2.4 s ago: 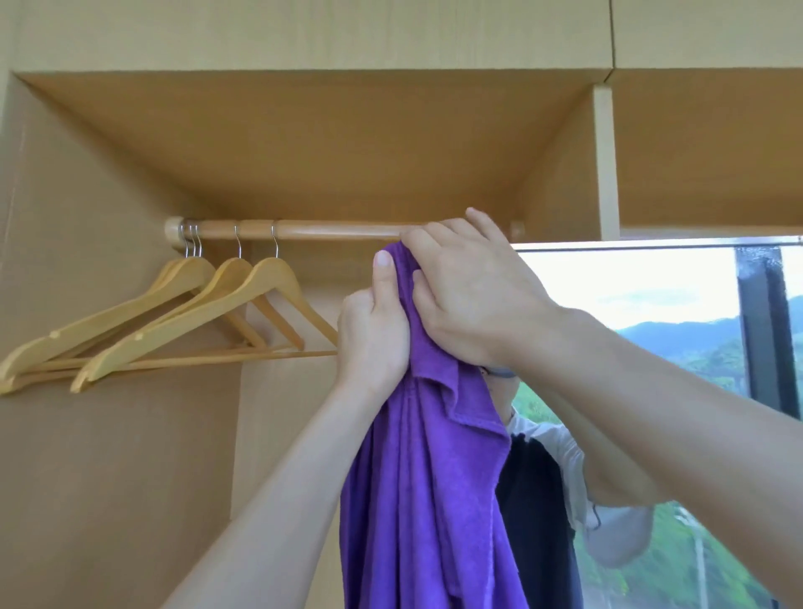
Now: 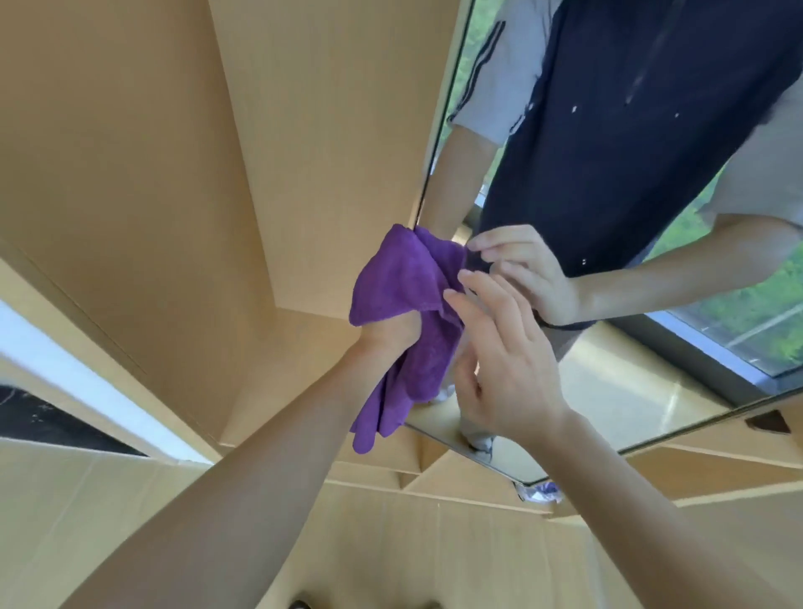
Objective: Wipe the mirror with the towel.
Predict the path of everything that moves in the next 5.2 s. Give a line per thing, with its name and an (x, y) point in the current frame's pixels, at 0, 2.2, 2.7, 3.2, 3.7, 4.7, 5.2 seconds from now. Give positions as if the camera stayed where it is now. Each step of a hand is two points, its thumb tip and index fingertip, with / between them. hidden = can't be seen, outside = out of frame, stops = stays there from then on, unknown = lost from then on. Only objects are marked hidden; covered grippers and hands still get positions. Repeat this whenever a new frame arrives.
purple towel: (408, 295) hidden hidden hidden (555, 492) (517, 486) (536, 496)
metal-framed full-length mirror: (615, 213) hidden hidden hidden (478, 352) (490, 335) (487, 339)
right hand: (475, 328)/(457, 288) (494, 516)/(484, 504) (519, 519)/(504, 509) (548, 523)/(541, 488) (570, 540)/(571, 499) (528, 527)/(515, 532) (510, 557)/(496, 556)

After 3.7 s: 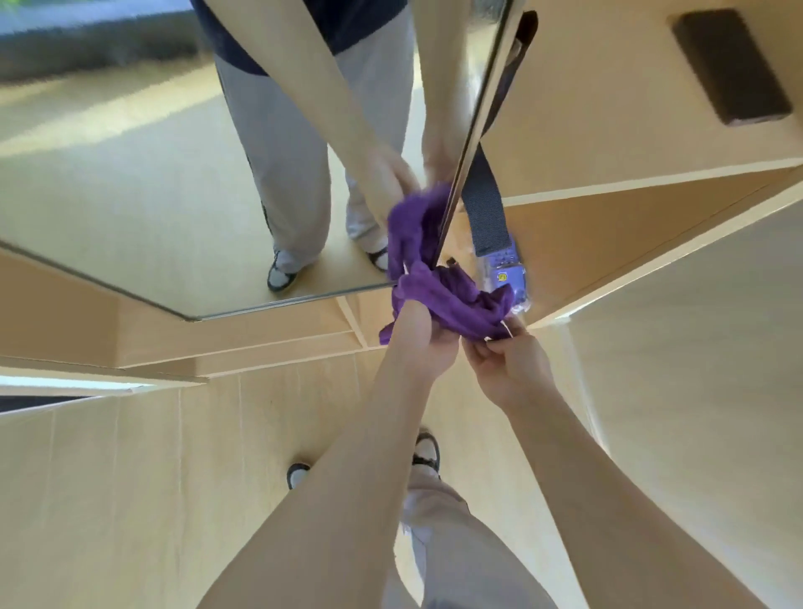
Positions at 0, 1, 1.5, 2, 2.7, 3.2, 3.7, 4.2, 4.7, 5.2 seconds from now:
purple towel: (454, 305) (388, 315) (412, 320) (432, 365) (415, 278) (421, 297) (422, 253) (440, 156) hidden hidden
metal-framed full-length mirror: (276, 138) (236, 83) (242, 97) (243, 111) (234, 61) outside hidden hidden hidden hidden
left hand: (427, 281)/(450, 290) (378, 285)/(391, 287) (383, 284)/(393, 274) (328, 321)/(329, 310) (267, 290)/(191, 252) (288, 265)/(178, 158) (314, 206)/outside unknown
right hand: (481, 354)/(483, 307) (433, 354)/(421, 364) (395, 397)/(390, 398) (451, 357)/(441, 342) (438, 282)/(437, 273) (452, 299)/(445, 302) (477, 241)/(473, 254) outside unknown

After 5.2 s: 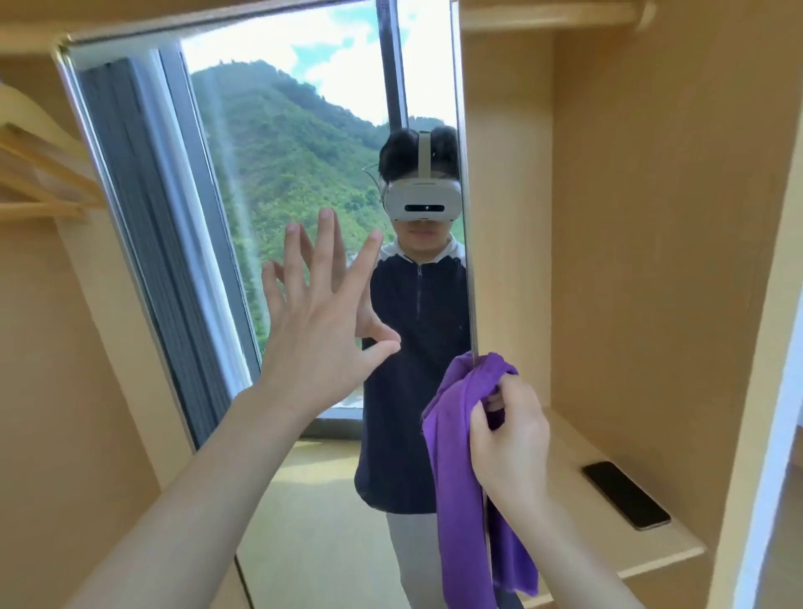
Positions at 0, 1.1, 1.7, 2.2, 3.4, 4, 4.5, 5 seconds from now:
purple towel: (458, 471) (450, 272) (436, 177) (328, 174) (264, 199) (471, 193) (419, 216) (465, 199)
metal-framed full-length mirror: (320, 352) (292, 306) (293, 272) (272, 261) (345, 265) (321, 277) (307, 289) (307, 285)
left hand: (398, 341)/(372, 229) (371, 196)/(335, 92) (374, 203)/(338, 106) (236, 71)/(190, 2) (250, 29)/(202, 24) (274, 83)/outside (357, 197)/(304, 64) (358, 202)/(304, 61)
right hand: (477, 399)/(478, 395) (459, 135)/(456, 135) (441, 32)/(428, 13) (319, 4)/(331, 12) (271, 2)/(316, 0) (464, 10)/(457, 38) (468, 67)/(466, 87) (463, 16)/(467, 41)

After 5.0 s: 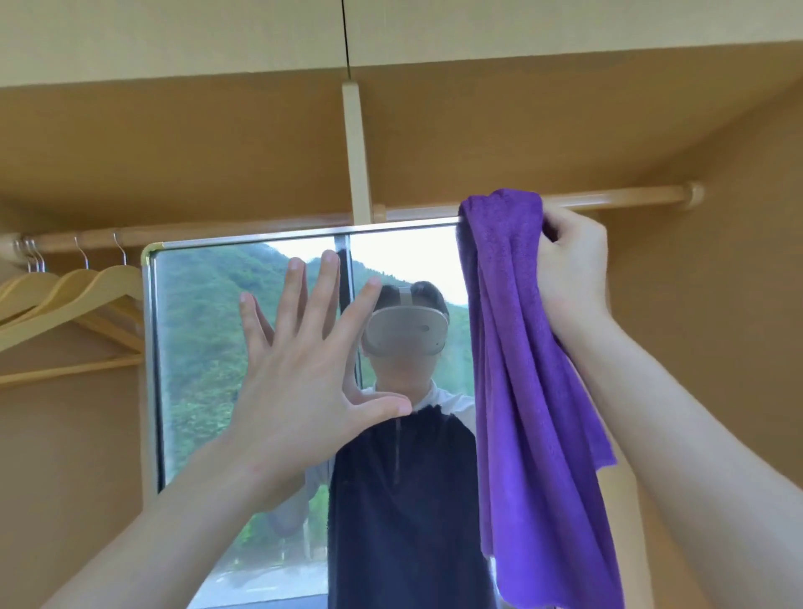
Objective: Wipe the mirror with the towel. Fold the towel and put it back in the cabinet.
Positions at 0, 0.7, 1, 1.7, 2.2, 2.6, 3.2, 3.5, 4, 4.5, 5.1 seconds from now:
purple towel: (533, 396) (522, 514) (517, 595) outside outside outside outside outside outside outside outside
metal-framed full-length mirror: (351, 465) (342, 488) (341, 491) (349, 578) (358, 588) (355, 581) (364, 546) (388, 558) (366, 602) (348, 562) (361, 525)
left hand: (415, 401)/(372, 273) (418, 400)/(373, 273) (416, 396)/(373, 277) (391, 533)/(379, 414) outside/(350, 552) outside/(288, 536) outside/(295, 518) outside/(307, 517) outside outside outside
right hand: (522, 228)/(527, 249) (539, 371)/(548, 375) (545, 506)/(550, 508) (453, 561)/(442, 538) outside (562, 531)/(553, 518) (579, 545)/(564, 533) outside outside outside outside

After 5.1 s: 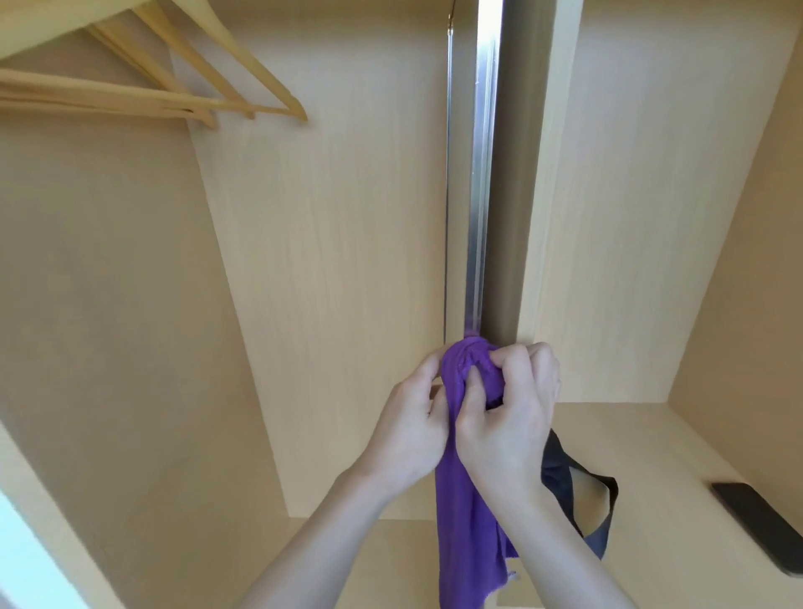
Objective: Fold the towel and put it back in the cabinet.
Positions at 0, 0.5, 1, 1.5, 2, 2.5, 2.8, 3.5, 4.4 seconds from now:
purple towel: (459, 483) (436, 520) outside outside outside outside outside outside outside
metal-framed full-length mirror: (464, 289) (448, 408) stops
left hand: (447, 381)/(471, 349) (394, 430)/(398, 451) (108, 543)/(145, 573) outside outside outside outside outside outside
right hand: (482, 372)/(485, 371) (435, 415)/(424, 408) (319, 472)/(311, 497) (255, 496)/(233, 508) (272, 484)/(253, 487) (311, 482)/(300, 496) (330, 504)/(312, 496) (371, 520)/(363, 525) (386, 490)/(372, 514)

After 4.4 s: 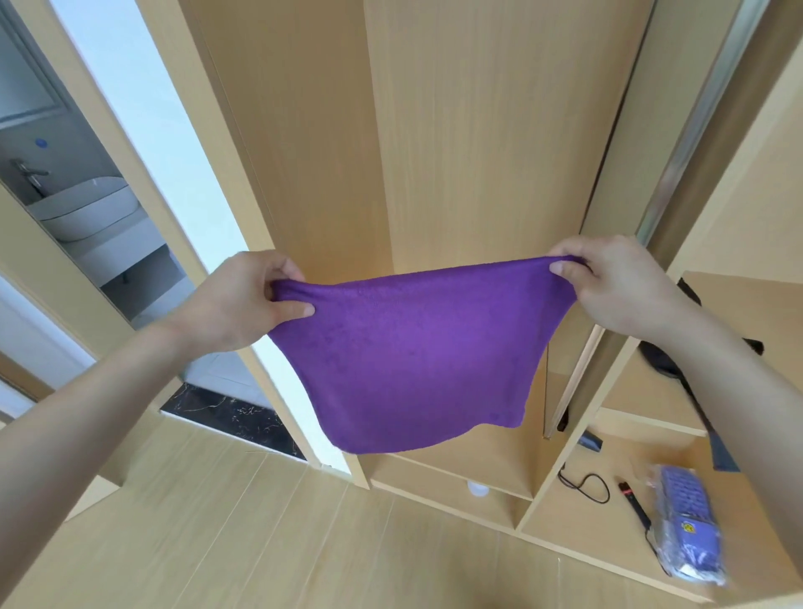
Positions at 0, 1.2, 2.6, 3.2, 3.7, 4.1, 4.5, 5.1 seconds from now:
purple towel: (420, 352) (430, 399) (426, 393) (394, 346) (416, 410) (449, 419) (431, 421) (429, 346)
left hand: (311, 309)/(301, 295) (421, 336)/(425, 329) (358, 363)/(466, 328) (308, 276)/(380, 224) (405, 386)/(420, 406) (397, 399)/(426, 407) (399, 414)/(394, 401) (385, 282)/(397, 291)
right hand: (559, 260)/(543, 276) (453, 351)/(427, 342) (448, 288)/(457, 298) (449, 375)/(437, 372) (435, 349)/(420, 345) (446, 371)/(440, 365) (466, 402)/(477, 415) (457, 325)/(464, 281)

